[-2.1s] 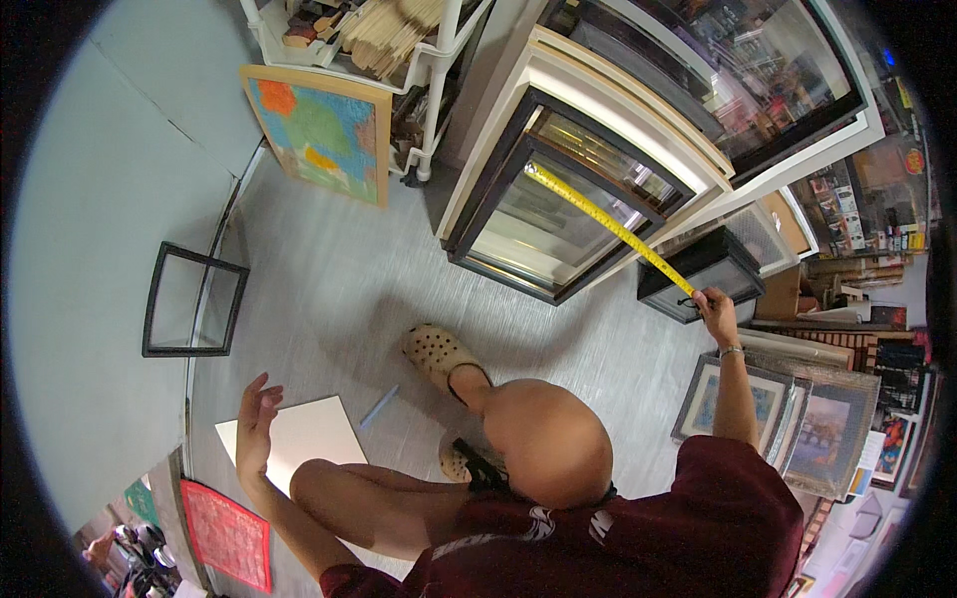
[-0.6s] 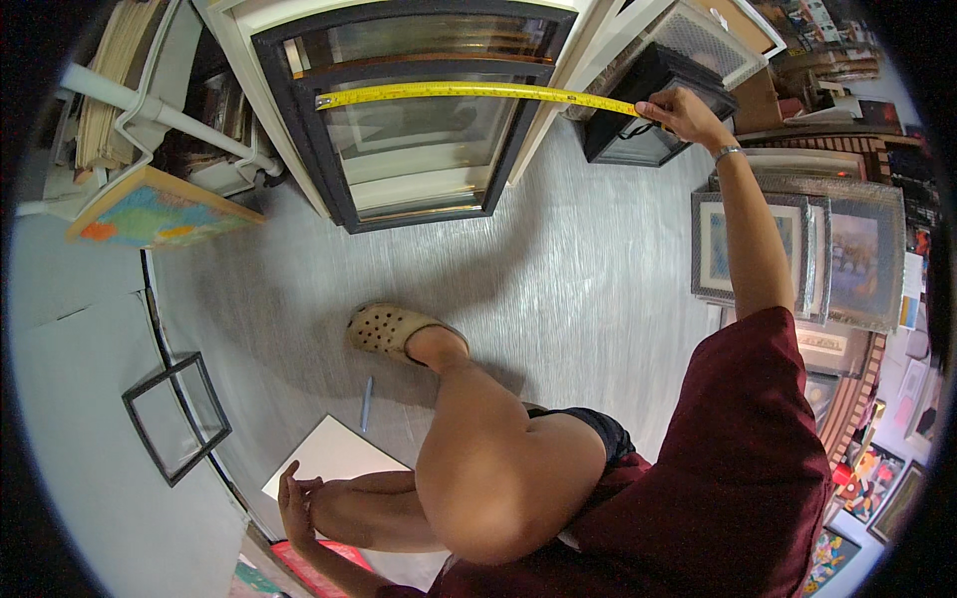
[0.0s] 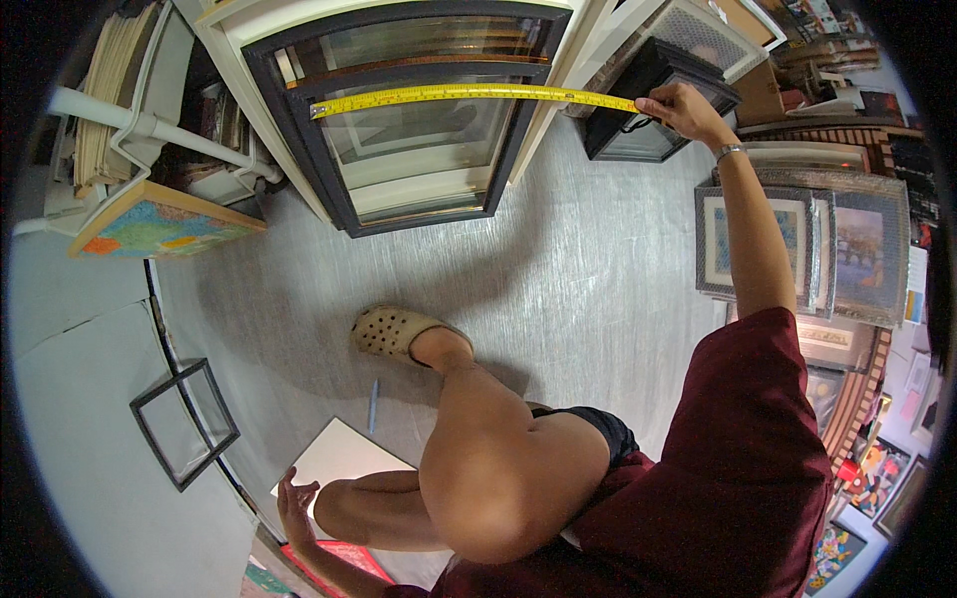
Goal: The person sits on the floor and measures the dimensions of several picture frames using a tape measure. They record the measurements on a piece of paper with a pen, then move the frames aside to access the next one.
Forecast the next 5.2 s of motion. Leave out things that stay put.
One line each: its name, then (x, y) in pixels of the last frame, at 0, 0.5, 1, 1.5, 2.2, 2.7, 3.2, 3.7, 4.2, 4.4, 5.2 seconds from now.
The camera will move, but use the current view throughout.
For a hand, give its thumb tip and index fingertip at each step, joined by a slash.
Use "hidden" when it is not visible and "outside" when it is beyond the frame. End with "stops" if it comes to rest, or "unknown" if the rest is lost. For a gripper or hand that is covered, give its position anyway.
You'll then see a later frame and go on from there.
yellow tape measure: (501, 91) (497, 90) (496, 91) (535, 116) (377, 115) (384, 100) (366, 102) (364, 103) (376, 108) (371, 136) (322, 256)
white sheet of paper with measurements: (341, 456) (341, 456) (341, 456) (341, 456) (341, 456) (353, 481) (355, 478) (353, 481) (358, 484) (349, 521) outside
left hand: (285, 482)/(292, 469) (284, 483)/(291, 471) (286, 483)/(292, 469) (298, 495)/(308, 481) (387, 513)/(390, 507) (399, 510)/(402, 503) (401, 510)/(403, 503) (402, 512)/(404, 506) (408, 523)/(408, 516) (409, 563)/(405, 557) outside
right hand: (635, 105)/(649, 109) (636, 102)/(652, 111) (637, 103)/(653, 111) (682, 93)/(694, 92) (348, 22)/outside (338, 2)/outside (308, 8)/outside (304, 12)/outside (316, 1)/outside outside (324, 327)/(303, 310)

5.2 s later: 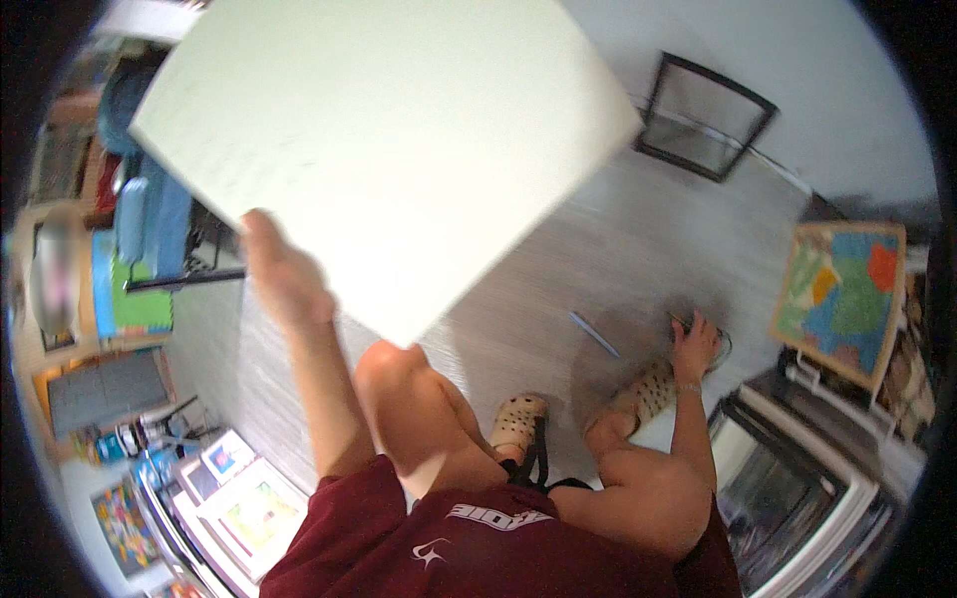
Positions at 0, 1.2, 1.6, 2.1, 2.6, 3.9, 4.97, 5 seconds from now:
yellow tape measure: (713, 342) (653, 363) stops
white sheet of paper with measurements: (389, 142) (412, 135) (415, 139) (438, 138) (440, 143) (451, 137) stops
light blue pen: (594, 335) (330, 260) (340, 272) (369, 268) (369, 269) (388, 241) (420, 223) (419, 223)
left hand: (253, 223)/(257, 208) (312, 266)/(354, 196) (311, 267)/(357, 198) (326, 257)/(375, 188) (324, 258)/(375, 187) (336, 242)/(388, 177) stops
right hand: (673, 322)/(695, 311) (364, 248)/(362, 259) (367, 258)/(373, 266) (389, 253)/(399, 264) (387, 248)/(397, 258) (406, 220)/(412, 232) (433, 207)/(435, 218) (434, 205)/(436, 217)

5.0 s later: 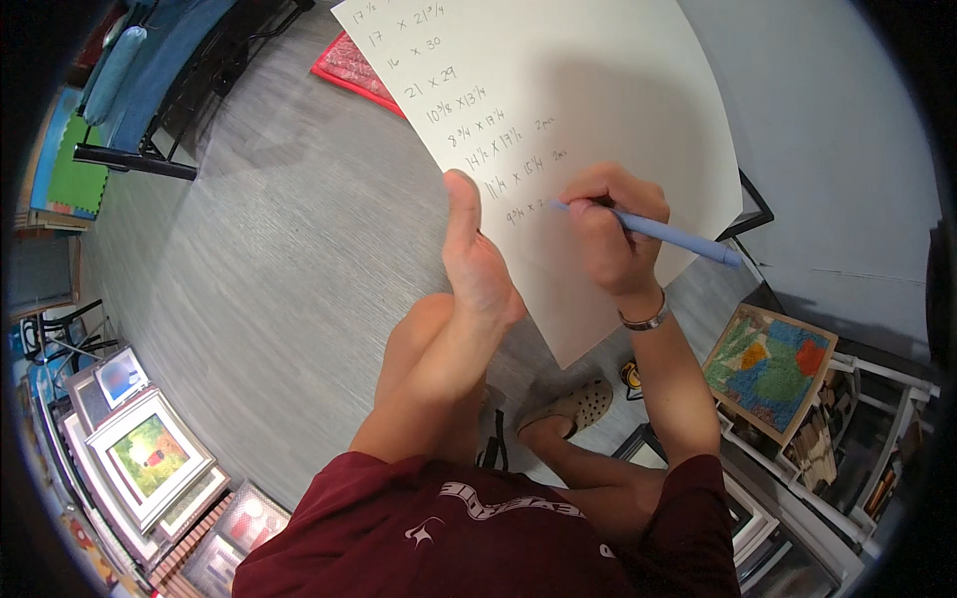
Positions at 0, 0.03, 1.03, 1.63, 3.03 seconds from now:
white sheet of paper with measurements: (553, 127) (553, 128) (538, 130) hidden (534, 134)
right hand: (583, 198)/(578, 208) (585, 197)/(580, 207) (565, 208)/(562, 218) (572, 203)/(565, 215) (579, 205)/(573, 218)

